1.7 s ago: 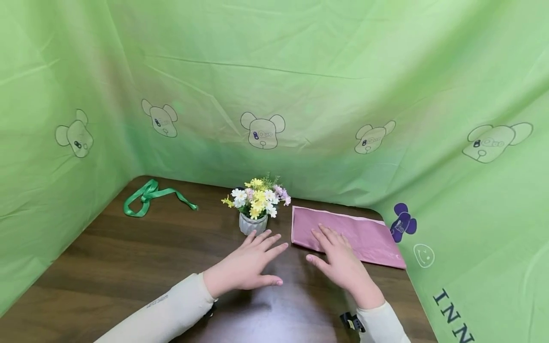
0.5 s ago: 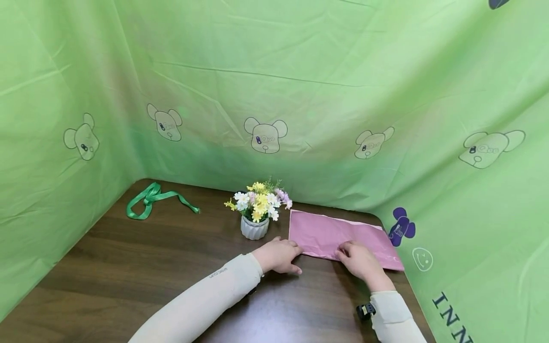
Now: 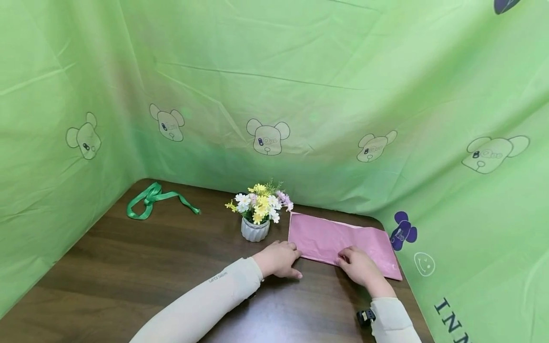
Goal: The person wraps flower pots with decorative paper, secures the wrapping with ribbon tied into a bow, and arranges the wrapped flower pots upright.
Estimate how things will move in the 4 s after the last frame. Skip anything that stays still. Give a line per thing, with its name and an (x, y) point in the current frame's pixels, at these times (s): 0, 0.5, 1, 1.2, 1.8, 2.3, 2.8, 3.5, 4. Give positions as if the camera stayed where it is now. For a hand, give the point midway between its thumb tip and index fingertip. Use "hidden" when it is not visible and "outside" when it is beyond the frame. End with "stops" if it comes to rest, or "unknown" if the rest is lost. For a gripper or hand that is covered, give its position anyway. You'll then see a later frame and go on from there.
pink wrapping paper: (341, 243) (340, 247) (335, 250) (332, 251) (326, 254) (325, 254) (327, 258) (328, 267) (322, 274)
left hand: (308, 268) (303, 272) (295, 276) (291, 276) (282, 278) (280, 277) (284, 269) (294, 265) (294, 268)
right hand: (345, 260) (342, 264) (336, 269) (334, 270) (326, 274) (325, 275) (323, 283) (324, 291) (323, 286)

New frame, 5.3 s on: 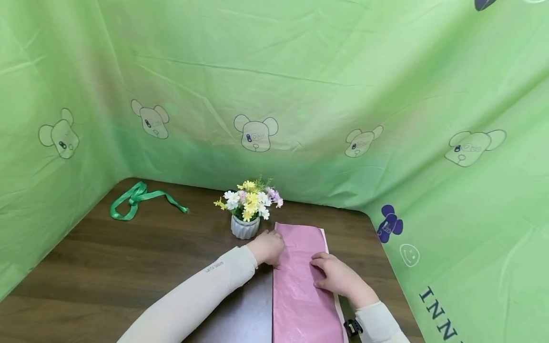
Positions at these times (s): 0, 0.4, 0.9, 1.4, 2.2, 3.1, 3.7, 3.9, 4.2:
left hand: (284, 262) (286, 259) (294, 292) (294, 292) (296, 293) (325, 270) (327, 266) (321, 266) (317, 267)
right hand: (320, 275) (319, 276) (320, 276) (338, 278) (334, 273) (335, 276) (329, 277) (329, 280) (331, 281)

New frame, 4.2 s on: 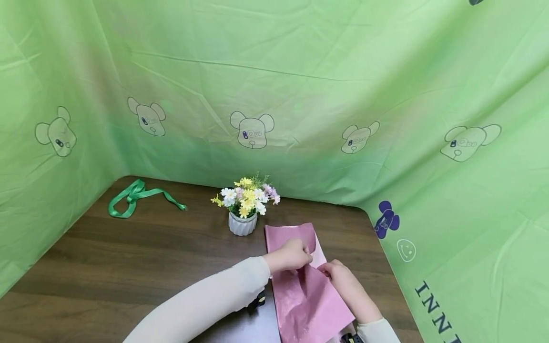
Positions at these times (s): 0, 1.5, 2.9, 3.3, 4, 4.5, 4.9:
left hand: (313, 263) (263, 264) (278, 280) (275, 277) (274, 271) (274, 270) (278, 271)
right hand: (327, 277) (360, 290) (363, 290) (364, 291) (360, 283) stops

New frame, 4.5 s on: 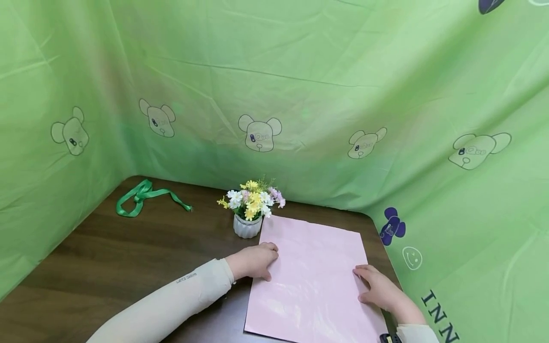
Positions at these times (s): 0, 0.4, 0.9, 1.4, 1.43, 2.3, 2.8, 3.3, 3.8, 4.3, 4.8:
small white pot of flowers: (249, 212) (249, 212) (249, 212) (250, 213) (250, 213) (251, 213) (271, 214) (305, 226) (327, 238) (329, 245) (329, 245)
left hand: (278, 273) (282, 274) (244, 240) (250, 218) (251, 218) (255, 220) (275, 221) (308, 235) (330, 248) (333, 255) (330, 253)

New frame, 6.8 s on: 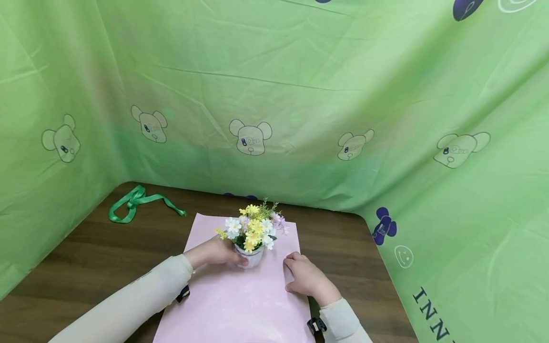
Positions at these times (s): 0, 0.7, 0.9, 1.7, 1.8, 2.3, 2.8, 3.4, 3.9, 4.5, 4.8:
small white pot of flowers: (250, 240) (250, 240) (250, 240) (250, 241) (250, 241) (250, 241) (250, 241) (251, 241) (255, 239) (263, 238) (269, 235)

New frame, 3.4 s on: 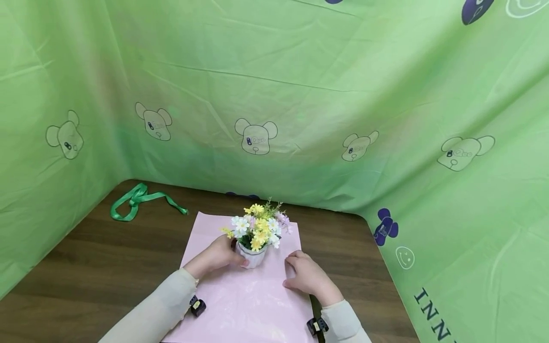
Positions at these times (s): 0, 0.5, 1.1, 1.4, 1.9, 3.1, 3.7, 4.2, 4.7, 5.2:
small white pot of flowers: (255, 240) (258, 239) (266, 238) (272, 235) (284, 239) (286, 240) (286, 240) (293, 244) (297, 247) (298, 249)
left hand: (251, 251) (253, 250) (258, 245) (265, 244) (275, 244) (278, 245) (266, 250) (244, 258) stops
right hand: (291, 274) (289, 267) (278, 276) (266, 287) (271, 247) (281, 244) (283, 245) (285, 248) (287, 250) (288, 252)

